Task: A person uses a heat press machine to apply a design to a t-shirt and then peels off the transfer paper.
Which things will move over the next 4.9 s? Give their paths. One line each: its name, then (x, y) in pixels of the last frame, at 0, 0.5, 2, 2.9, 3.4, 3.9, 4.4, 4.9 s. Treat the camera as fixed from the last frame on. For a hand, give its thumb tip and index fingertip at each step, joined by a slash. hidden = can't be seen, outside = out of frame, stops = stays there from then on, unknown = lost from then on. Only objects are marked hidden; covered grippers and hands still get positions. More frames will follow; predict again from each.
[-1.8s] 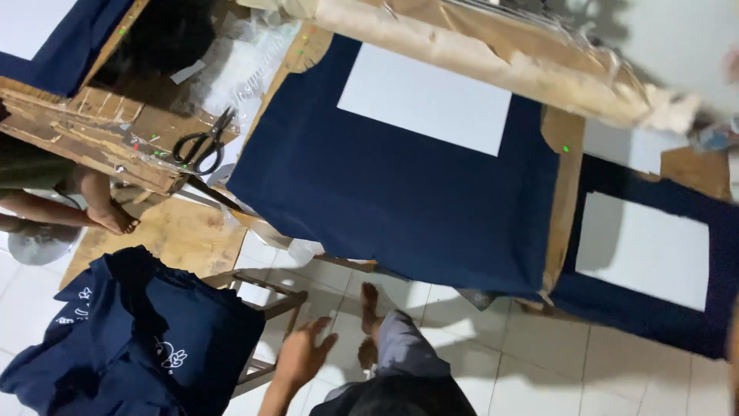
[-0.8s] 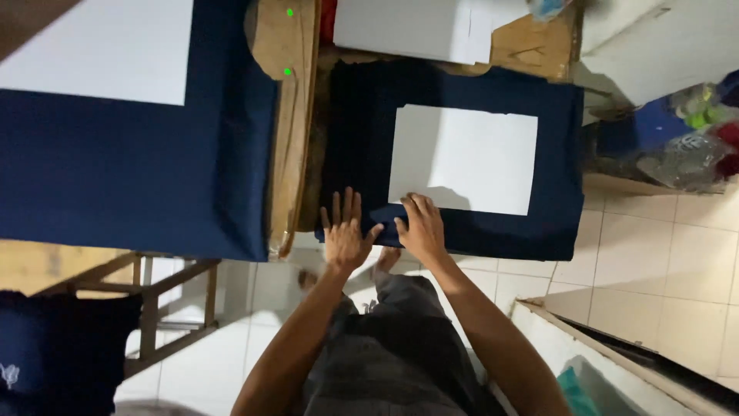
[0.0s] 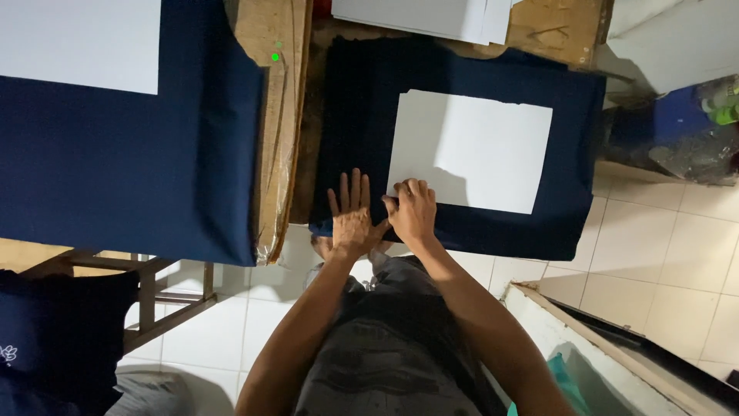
right hand: (384, 194)/(397, 190) (407, 192)/(407, 191) (444, 169)/(444, 170) (467, 159)/(466, 160) (475, 150)/(477, 150) (483, 143)/(482, 143) (488, 137)/(489, 137) (500, 133)/(500, 132)

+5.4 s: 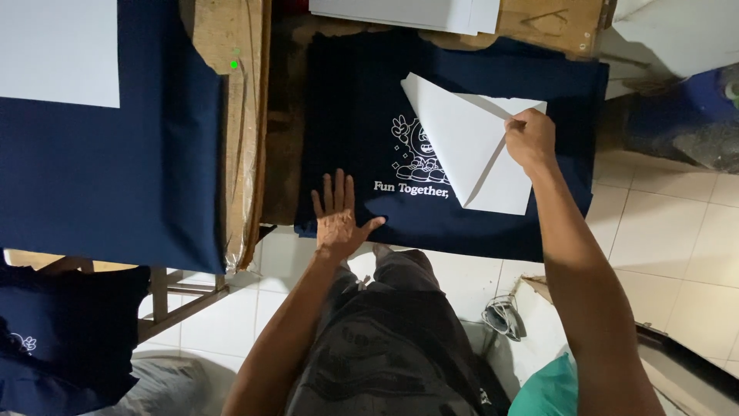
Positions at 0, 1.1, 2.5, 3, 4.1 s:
white transfer paper sheet: (476, 141) (490, 130) (534, 122) (542, 125) (566, 130)
right hand: (511, 122)/(509, 124) (562, 120)/(557, 123) (622, 138)/(613, 136) (633, 143)/(623, 142) (672, 138)/(674, 147)

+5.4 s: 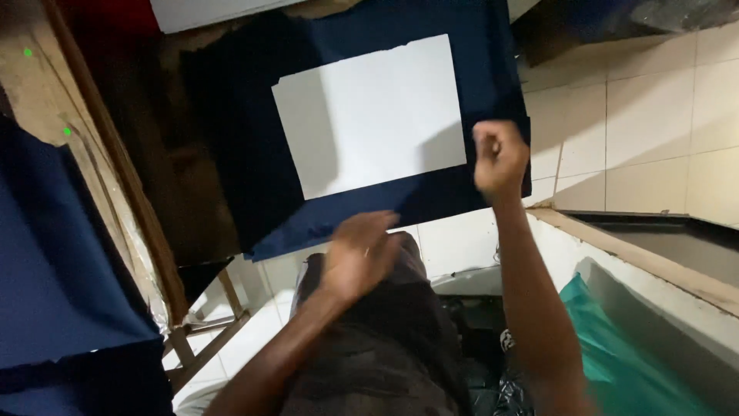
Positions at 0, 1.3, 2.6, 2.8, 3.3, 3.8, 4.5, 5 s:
left hand: (400, 236)/(394, 217) (452, 159)/(449, 161) (445, 158)/(443, 161) (446, 158)/(442, 160) (439, 156)/(433, 158) (408, 121)/(398, 98) (419, 112)/(417, 118) (375, 67)/(382, 72)
right hand: (476, 137)/(472, 135) (500, 128)/(488, 120) (498, 127)/(488, 119) (499, 126)/(488, 119) (500, 127)/(489, 117) (485, 126)/(482, 116) (462, 122)/(483, 116) (461, 123)/(480, 120)

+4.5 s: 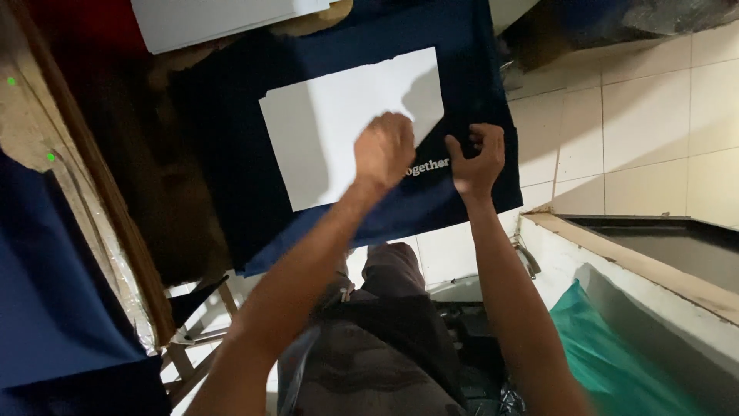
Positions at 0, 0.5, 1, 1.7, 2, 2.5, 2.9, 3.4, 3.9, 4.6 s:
white transfer paper sheet: (349, 125) (351, 123) (350, 120) (345, 114) (343, 111) (316, 64) outside (258, 81) (285, 128) (285, 128)
left hand: (408, 125)/(405, 131) (361, 83)/(369, 87) (354, 72)/(360, 75) (341, 58)/(347, 60) (332, 55)/(336, 62) (282, 2)/(289, 4) (88, 23)/outside (199, 133)/(191, 133) (451, 181)/(434, 132) (448, 184)/(432, 130)
right hand: (450, 134)/(471, 128) (449, 136)/(468, 133) (449, 137)/(468, 131) (450, 137)/(469, 130) (449, 137)/(469, 130) (448, 138)/(468, 132) (454, 138)/(472, 130) (474, 143)/(478, 132) (475, 154)/(477, 141) (444, 171)/(443, 160)

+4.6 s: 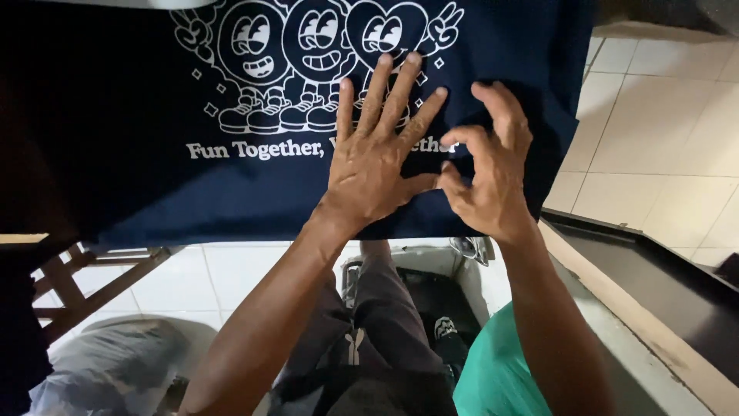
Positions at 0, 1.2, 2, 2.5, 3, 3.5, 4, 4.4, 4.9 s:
left hand: (441, 177)/(445, 90) (441, 180)/(445, 90) (442, 171)/(444, 90) (444, 174)/(445, 89) (440, 176)/(445, 89) (443, 176)/(441, 97) (445, 163)/(445, 158) (441, 166)/(454, 148) (445, 163)/(442, 159)
right hand: (444, 162)/(447, 143) (453, 168)/(451, 163) (447, 162)/(438, 158) (451, 166)/(439, 145) (449, 164)/(440, 153) (477, 144)/(466, 123) (490, 142)/(473, 116) stops

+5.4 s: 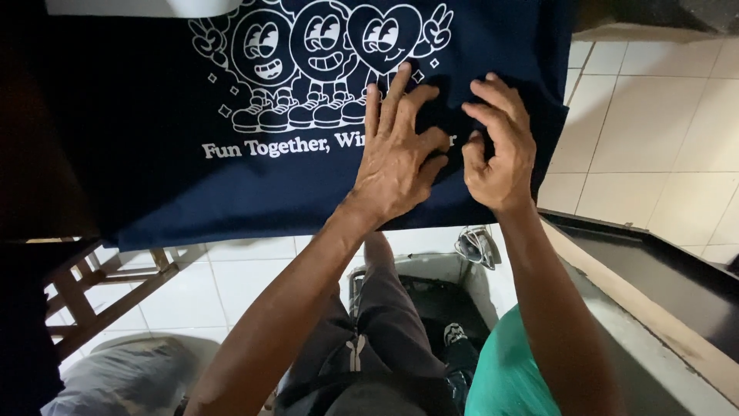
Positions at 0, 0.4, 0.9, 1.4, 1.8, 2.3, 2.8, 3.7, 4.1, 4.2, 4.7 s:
left hand: (443, 156)/(442, 151) (443, 154)/(441, 155) (443, 156)/(441, 157) (440, 160)/(444, 142) (448, 158)/(457, 80) stops
right hand: (483, 132)/(466, 106) (485, 131)/(467, 107) (484, 132)/(467, 107) (481, 132)/(465, 108) (459, 154)/(449, 140) (458, 155)/(453, 150) (457, 157)/(452, 145) (458, 160)/(448, 142) (458, 157)/(447, 141) (456, 157)/(452, 154) (459, 158)/(447, 149)

